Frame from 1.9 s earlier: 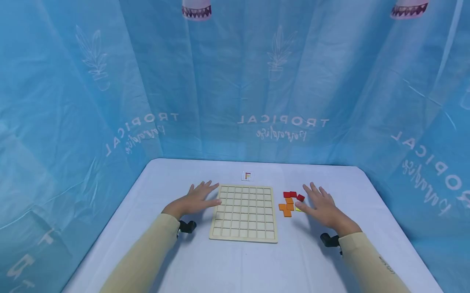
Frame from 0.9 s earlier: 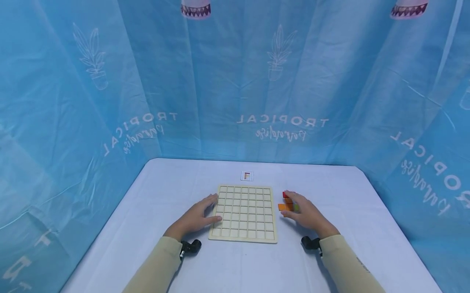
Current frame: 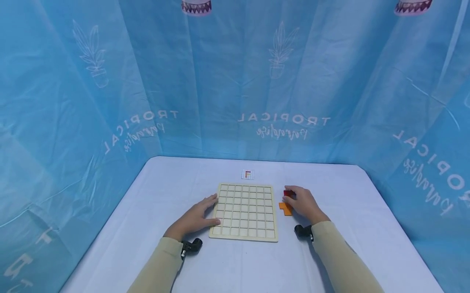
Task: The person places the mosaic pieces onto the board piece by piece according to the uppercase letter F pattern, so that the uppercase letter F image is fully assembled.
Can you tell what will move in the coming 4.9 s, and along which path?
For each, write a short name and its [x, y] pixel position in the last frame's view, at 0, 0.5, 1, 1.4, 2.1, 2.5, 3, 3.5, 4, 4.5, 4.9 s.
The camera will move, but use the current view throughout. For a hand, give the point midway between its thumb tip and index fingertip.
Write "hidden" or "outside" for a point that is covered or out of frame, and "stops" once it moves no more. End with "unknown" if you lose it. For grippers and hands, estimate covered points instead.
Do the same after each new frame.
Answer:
red square mosaic tile: [287, 193] [287, 192] [286, 192] [285, 190] [263, 186] [250, 190] [238, 193] stops
right hand: [278, 193] [279, 193] [280, 193] [278, 191] [257, 186] [243, 191] [232, 194] [231, 194] [231, 193] [253, 185] [279, 182]

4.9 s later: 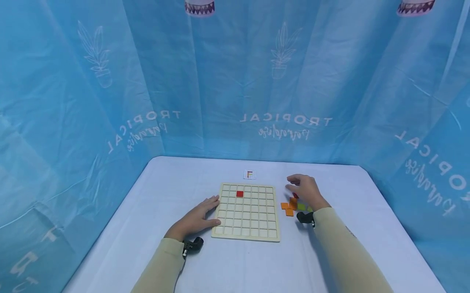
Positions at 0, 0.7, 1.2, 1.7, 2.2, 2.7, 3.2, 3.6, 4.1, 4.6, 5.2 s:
red square mosaic tile: [296, 195] [296, 195] [296, 194] [296, 194] [292, 190] [273, 189] [260, 191] [257, 191] [249, 193] stops
right hand: [281, 183] [289, 193] [289, 194] [288, 194] [285, 189] [267, 189] [253, 190] [250, 190] [243, 191] [240, 192] [244, 191]

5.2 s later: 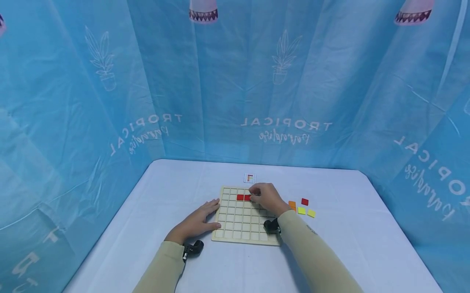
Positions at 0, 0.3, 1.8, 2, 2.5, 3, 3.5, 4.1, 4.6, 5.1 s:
red square mosaic tile: [305, 202] [305, 202] [305, 200] [305, 199] [297, 194] [279, 193] [262, 194] [255, 196] stops
right hand: [245, 194] [261, 188] [295, 199] [295, 199] [288, 193] [270, 192] [254, 194] [246, 196] [246, 196] [265, 191]

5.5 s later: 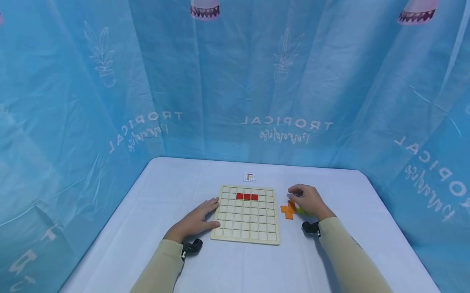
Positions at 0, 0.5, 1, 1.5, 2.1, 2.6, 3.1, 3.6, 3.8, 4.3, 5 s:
orange square mosaic tile: [291, 203] [292, 203] [291, 202] [290, 202] [284, 197] [267, 195] [252, 198] [242, 201] stops
right hand: [282, 194] [285, 200] [285, 201] [283, 201] [278, 197] [260, 195] [246, 197] [236, 200] [234, 201] [233, 201] [263, 194]

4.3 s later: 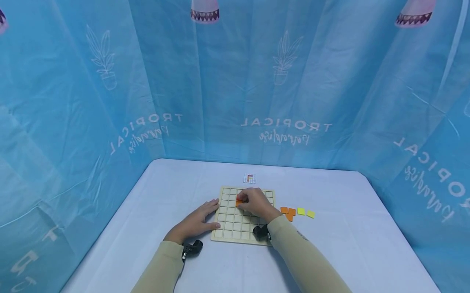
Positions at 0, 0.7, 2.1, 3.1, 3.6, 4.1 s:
orange square mosaic tile: [284, 210] hidden [284, 209] [270, 199] [255, 200] [240, 206]
right hand: [233, 202] [263, 195] [276, 209] [261, 200] [248, 200] [234, 206]

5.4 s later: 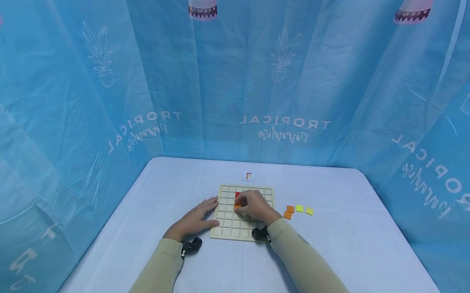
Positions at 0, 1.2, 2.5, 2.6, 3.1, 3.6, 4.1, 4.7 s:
orange square mosaic tile: [290, 208] [290, 208] [290, 209] [290, 208] [283, 202] [272, 201] [257, 204] [241, 212]
right hand: [230, 206] [275, 194] [285, 208] [284, 206] [278, 201] [266, 200] [252, 203] [236, 211]

